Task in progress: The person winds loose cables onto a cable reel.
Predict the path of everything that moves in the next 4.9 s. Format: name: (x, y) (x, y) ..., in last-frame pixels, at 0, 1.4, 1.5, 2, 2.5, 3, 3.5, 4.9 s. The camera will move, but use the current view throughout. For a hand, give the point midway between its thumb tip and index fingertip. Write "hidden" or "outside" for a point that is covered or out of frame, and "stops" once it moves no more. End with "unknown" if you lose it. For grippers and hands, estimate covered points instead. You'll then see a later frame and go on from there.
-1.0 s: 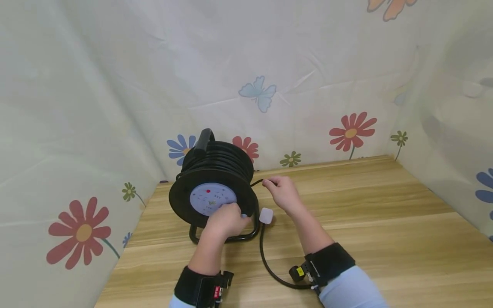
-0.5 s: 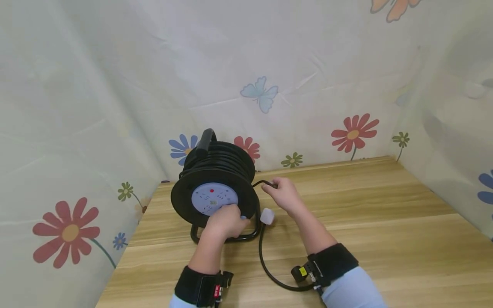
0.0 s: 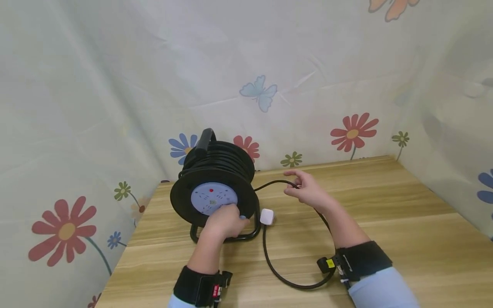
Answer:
black cable with white plug: (267, 216) (296, 218) (296, 218) (293, 218) (286, 219) (275, 218) (268, 218) (263, 207)
left hand: (247, 223) (245, 222) (245, 222) (241, 225) (235, 230) (227, 231) (219, 232) (190, 220)
right hand: (285, 181) (351, 164) (351, 164) (346, 166) (336, 168) (326, 168) (318, 169) (288, 177)

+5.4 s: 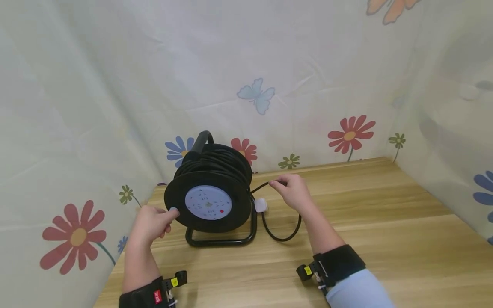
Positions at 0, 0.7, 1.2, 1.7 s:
right hand: (273, 183) (260, 193) (269, 191) unknown

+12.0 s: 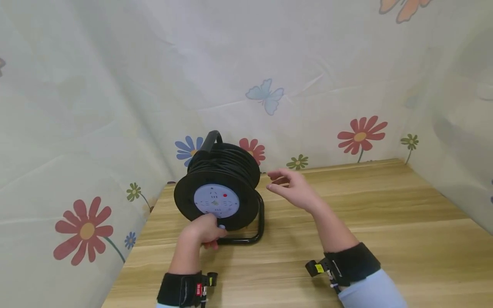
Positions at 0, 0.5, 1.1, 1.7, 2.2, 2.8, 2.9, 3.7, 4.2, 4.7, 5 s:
left hand: (226, 235) (217, 234) (205, 230) (196, 223) (192, 220) (190, 217) (189, 217) (186, 209) (188, 201) (190, 194) (194, 192)
right hand: (271, 181) (291, 180) (314, 186) (326, 194) (288, 192) unknown

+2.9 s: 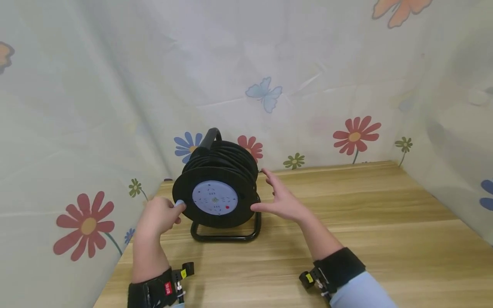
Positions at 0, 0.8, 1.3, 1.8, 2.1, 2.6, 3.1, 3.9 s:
black cable with white plug: hidden hidden hidden (180, 173) (182, 170) (185, 163) (189, 156) hidden
left hand: (187, 211) (185, 203) (187, 194) (189, 187) (193, 185) (206, 181) (219, 180) unknown

